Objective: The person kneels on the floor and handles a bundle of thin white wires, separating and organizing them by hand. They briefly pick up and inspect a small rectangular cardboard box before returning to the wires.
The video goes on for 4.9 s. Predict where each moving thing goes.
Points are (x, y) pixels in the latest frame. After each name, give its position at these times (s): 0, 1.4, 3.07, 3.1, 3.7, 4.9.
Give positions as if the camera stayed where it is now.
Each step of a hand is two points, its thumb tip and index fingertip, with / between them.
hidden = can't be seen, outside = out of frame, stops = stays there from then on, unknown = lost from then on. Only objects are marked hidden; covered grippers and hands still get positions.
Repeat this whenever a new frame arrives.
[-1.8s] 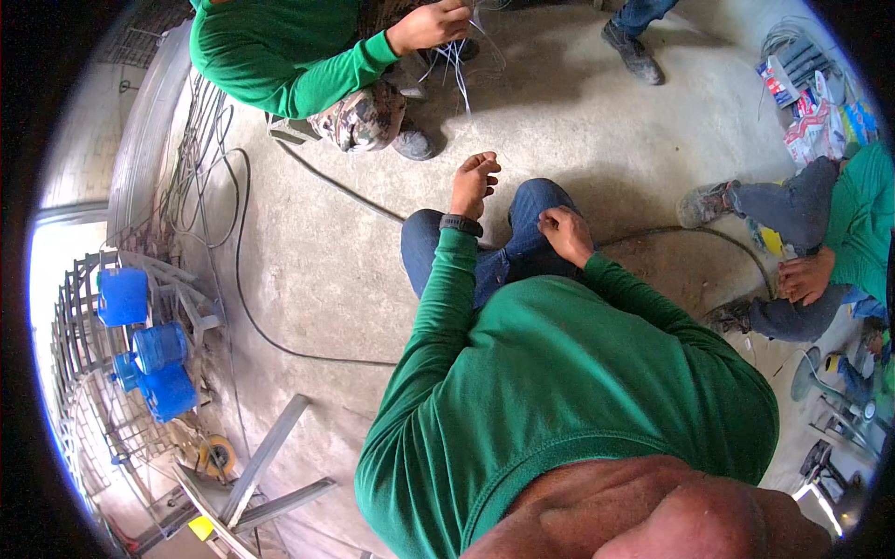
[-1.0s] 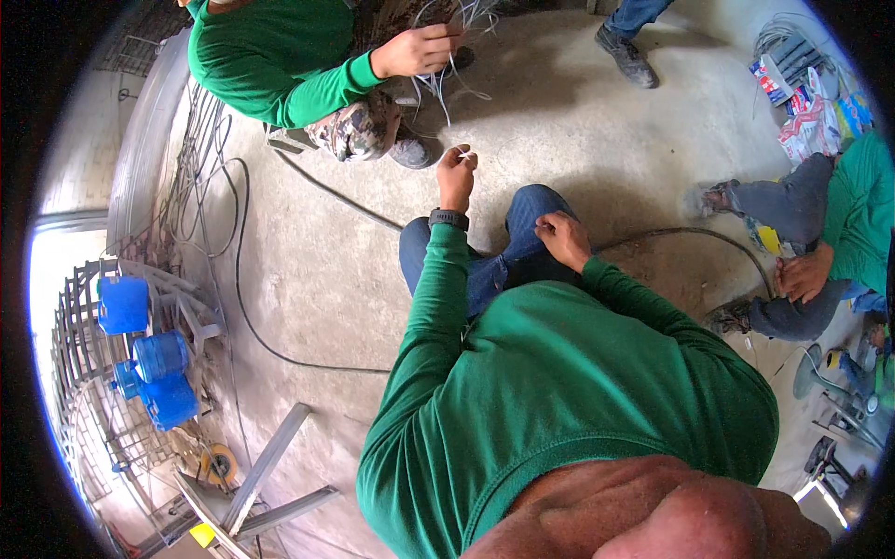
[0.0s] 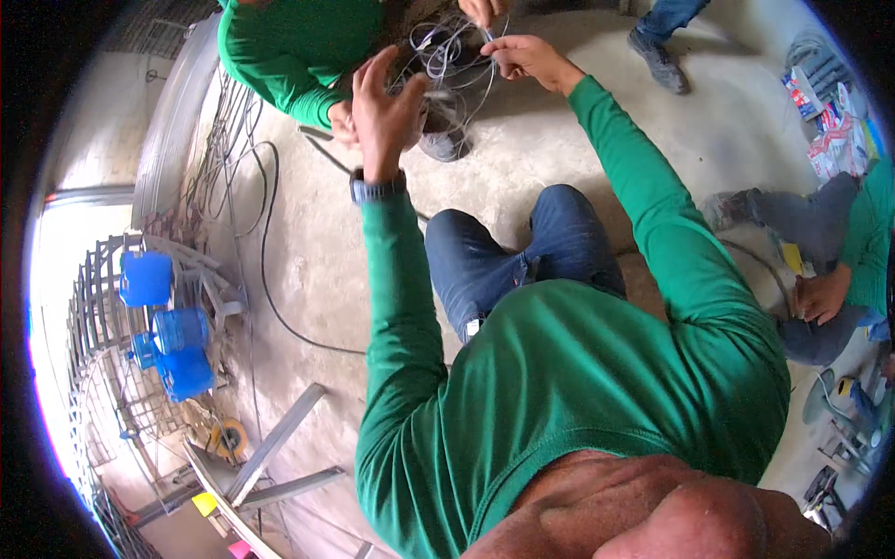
bundle of thin white wires: (450, 59) (503, 96) (479, 58) (478, 62) (530, 42) outside
left hand: (424, 80)/(392, 52) (272, 146)/(278, 127) (460, 55)/(463, 49) (455, 51)/(459, 47) (506, 12)/outside (505, 7)/(515, 4)
right hand: (495, 57)/(483, 55) (745, 44)/(747, 42) outside outside outside/(514, 1) (534, 16)/(528, 13)

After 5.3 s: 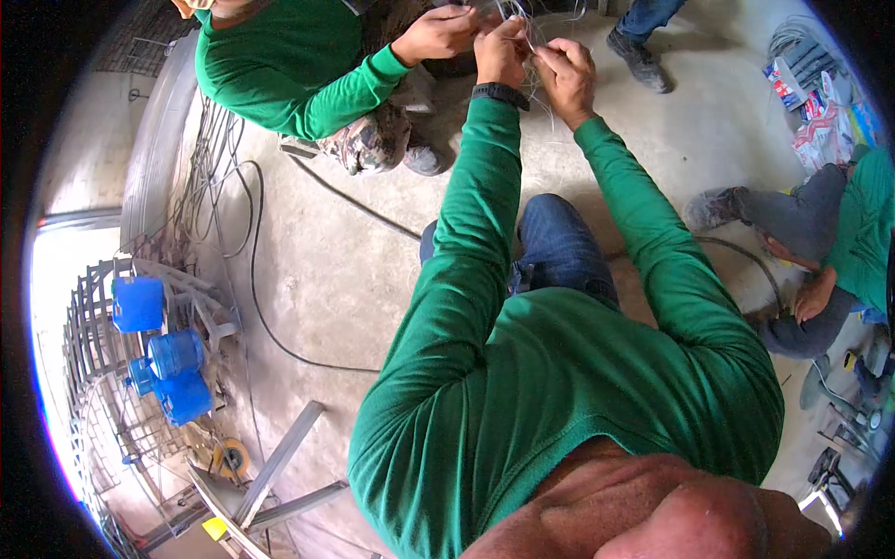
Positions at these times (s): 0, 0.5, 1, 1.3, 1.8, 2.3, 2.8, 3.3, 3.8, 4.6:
bundle of thin white wires: (526, 31) (508, 33) (477, 33) (491, 40) (503, 49) (522, 53) (512, 71) (515, 56) (517, 47) (486, 76)
left hand: (513, 15)/(522, 16) (490, 15)/(504, 17) (441, 17)/(449, 14) (447, 15)/(455, 18) (402, 28)/(405, 31) (361, 53)/(369, 49) (367, 47)/(366, 40) (402, 43)/(404, 37) (474, 25)/(475, 20) (449, 76)/(465, 68)
right hand: (535, 59)/(535, 48) (532, 28)/(539, 14) (496, 22)/(499, 9) (511, 11)/outside outside (689, 96)/(694, 90) (606, 145)/(594, 125) outside outside (527, 192)/(508, 172)

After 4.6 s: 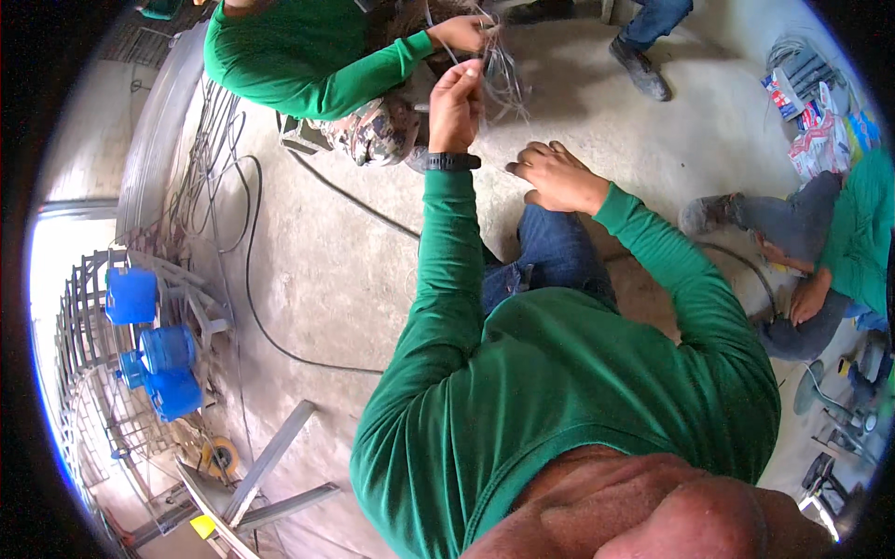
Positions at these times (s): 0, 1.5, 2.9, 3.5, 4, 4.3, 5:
bundle of thin white wires: (498, 73) (489, 75) (466, 85) (508, 67) (487, 89) (471, 92) (434, 93)
left hand: (462, 71)/(477, 65) (317, 275)/(323, 267) (349, 107)/(335, 87) (480, 14)/(497, 23) (458, 29)/(472, 32) (422, 52)/(436, 58) (352, 97)/(356, 95)
right hand: (533, 189)/(515, 168) (505, 10)/(488, 13) (469, 97)/(469, 75) (541, 81)/(556, 65) outside/(490, 3) (466, 18)/(469, 28) outside

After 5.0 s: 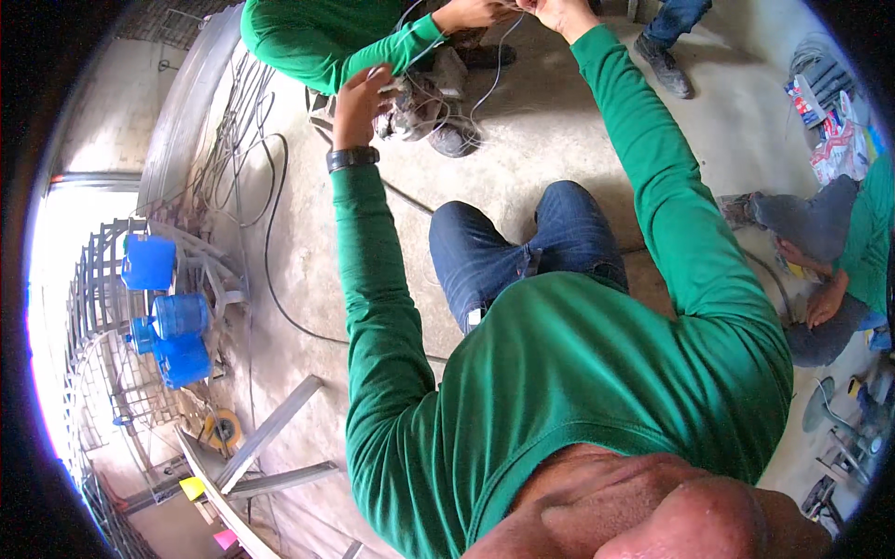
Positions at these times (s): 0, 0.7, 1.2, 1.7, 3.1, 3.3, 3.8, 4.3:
bundle of thin white wires: (454, 70) (496, 65) (506, 72) (536, 66) (469, 102) (473, 98) (556, 91) (570, 80)
left hand: (375, 70)/(380, 69) (480, 16)/(477, 18) (448, 37)/(458, 43) (479, 55)/(486, 65) (277, 308)/(296, 309) (305, 266)/(306, 258) (510, 50)/(524, 55) (334, 142)/(337, 164)
right hand: outside outside (526, 35)/(524, 38) (524, 49)/(525, 52) (495, 77)/(487, 76) (484, 105)/(482, 108) (519, 182)/(517, 172) (587, 191)/(598, 158)

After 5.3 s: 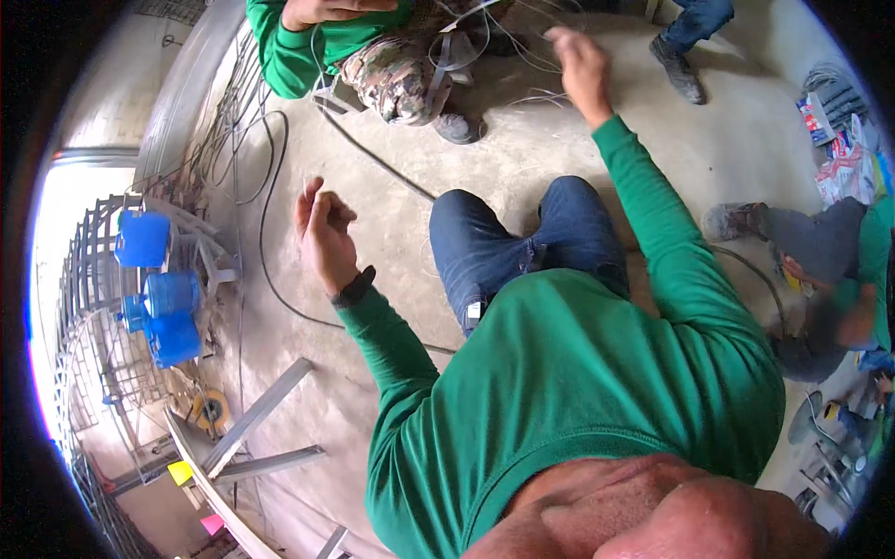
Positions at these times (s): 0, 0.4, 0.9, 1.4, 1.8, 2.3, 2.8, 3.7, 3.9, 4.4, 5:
bundle of thin white wires: (482, 42) (474, 74) (423, 76) (490, 86) (457, 78) (484, 52) (454, 76) (446, 96) (447, 101) (435, 111) (418, 107)
left hand: (322, 196)/(320, 180) (325, 151)/(329, 144) (251, 250)/(252, 245) (450, 201)/(459, 179) (401, 157)/(412, 152) (373, 173)/(374, 167) (344, 223)/(349, 225) (365, 281)/(370, 282) (362, 281)/(359, 273) (429, 123)/(440, 121) (121, 313)/(121, 295)
right hand: (560, 38)/(550, 35) (572, 130)/(563, 125) (484, 214)/(476, 210) (463, 279)/(456, 271) (554, 52)/(554, 25) (570, 20)/(561, 8) (552, 20)/outside (485, 39)/(471, 42) (465, 53)/(454, 55) (410, 72)/(397, 72) (431, 93)/(428, 74)

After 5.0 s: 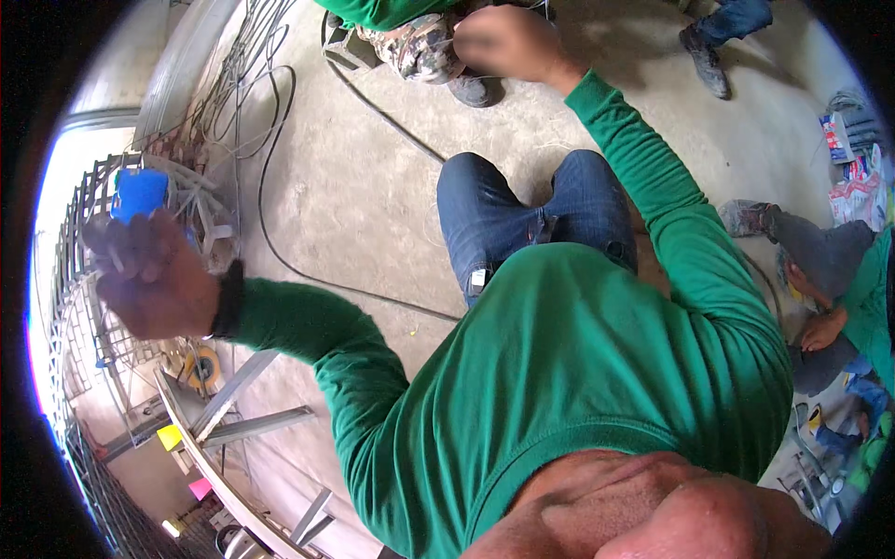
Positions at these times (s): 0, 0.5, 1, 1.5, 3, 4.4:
bundle of thin white wires: (450, 56) (530, 48) (499, 62) (524, 48) (545, 14) (492, 22)
left hand: (104, 277)/(105, 256) (53, 286)/(53, 281) unknown
right hand: (459, 47)/(457, 27) (558, 59)/(560, 52) (577, 68)/(568, 63) (601, 86)/(569, 87) unknown

